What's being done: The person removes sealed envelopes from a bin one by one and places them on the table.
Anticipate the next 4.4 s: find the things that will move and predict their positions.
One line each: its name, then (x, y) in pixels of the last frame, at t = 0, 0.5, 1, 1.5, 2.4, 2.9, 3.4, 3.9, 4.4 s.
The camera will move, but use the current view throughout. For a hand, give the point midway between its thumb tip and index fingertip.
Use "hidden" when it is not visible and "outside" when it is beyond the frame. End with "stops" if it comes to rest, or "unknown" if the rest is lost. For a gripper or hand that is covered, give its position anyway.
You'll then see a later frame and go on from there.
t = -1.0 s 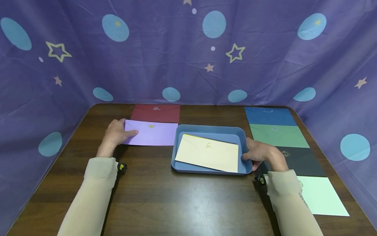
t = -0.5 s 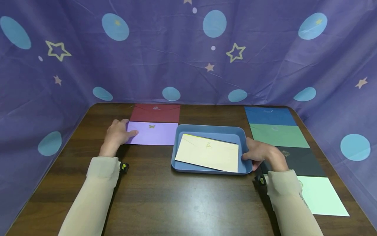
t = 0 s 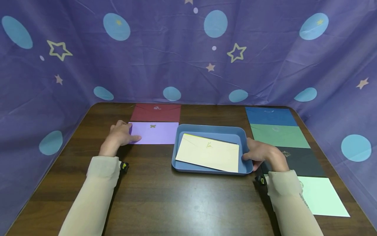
left hand: (131, 130) (131, 129) (132, 128) (157, 125) (190, 144) (190, 147) (191, 149) (191, 144) (190, 145)

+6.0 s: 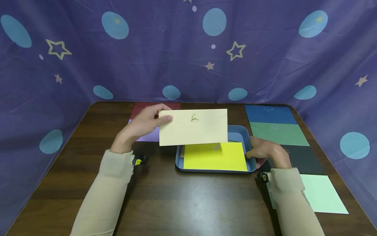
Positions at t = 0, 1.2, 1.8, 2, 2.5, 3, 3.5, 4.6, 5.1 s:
cream envelope: (193, 127) (139, 141) (146, 157) (146, 158) (146, 157) (146, 156) (147, 156) (146, 153) (146, 153)
left hand: (168, 117) (113, 129) (121, 145) (121, 146) (121, 145) (120, 144) (119, 142) (126, 135) (162, 133)

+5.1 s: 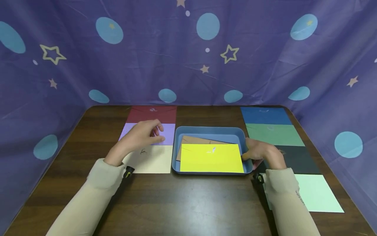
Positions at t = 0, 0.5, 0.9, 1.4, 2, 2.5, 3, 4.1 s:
yellow envelope: (211, 158) (211, 158) (211, 159) (212, 159) (212, 158) (213, 158) (212, 157) (187, 143)
left hand: (158, 136) (185, 149) (189, 151) (190, 151) (191, 150) (191, 150) (189, 148) (161, 136)

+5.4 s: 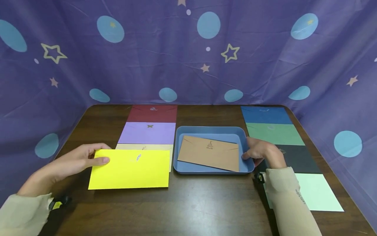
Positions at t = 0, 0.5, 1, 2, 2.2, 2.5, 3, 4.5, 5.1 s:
yellow envelope: (131, 168) (136, 180) (137, 187) (136, 189) (136, 189) (137, 189) (144, 193) stops
left hand: (106, 158) (110, 170) (111, 174) (110, 175) (110, 175) (109, 176) (112, 166) (193, 145) (193, 150)

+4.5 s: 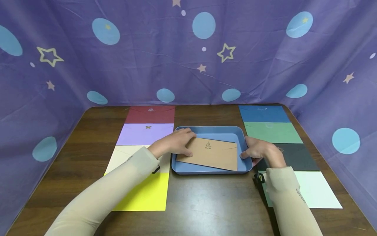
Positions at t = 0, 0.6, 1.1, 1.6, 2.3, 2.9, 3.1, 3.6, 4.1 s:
left hand: (191, 145) (191, 150) (191, 153) (191, 154) (193, 148) (183, 152) (182, 154) (178, 153) (174, 148)

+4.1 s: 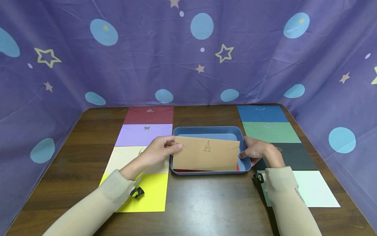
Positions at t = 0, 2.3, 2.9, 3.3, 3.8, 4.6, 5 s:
brown kraft envelope: (206, 154) (92, 110) (100, 115) (105, 119) (106, 118) (106, 118) (101, 118)
left hand: (173, 149) (63, 102) (72, 107) (86, 116) (95, 117) (95, 113) (122, 107)

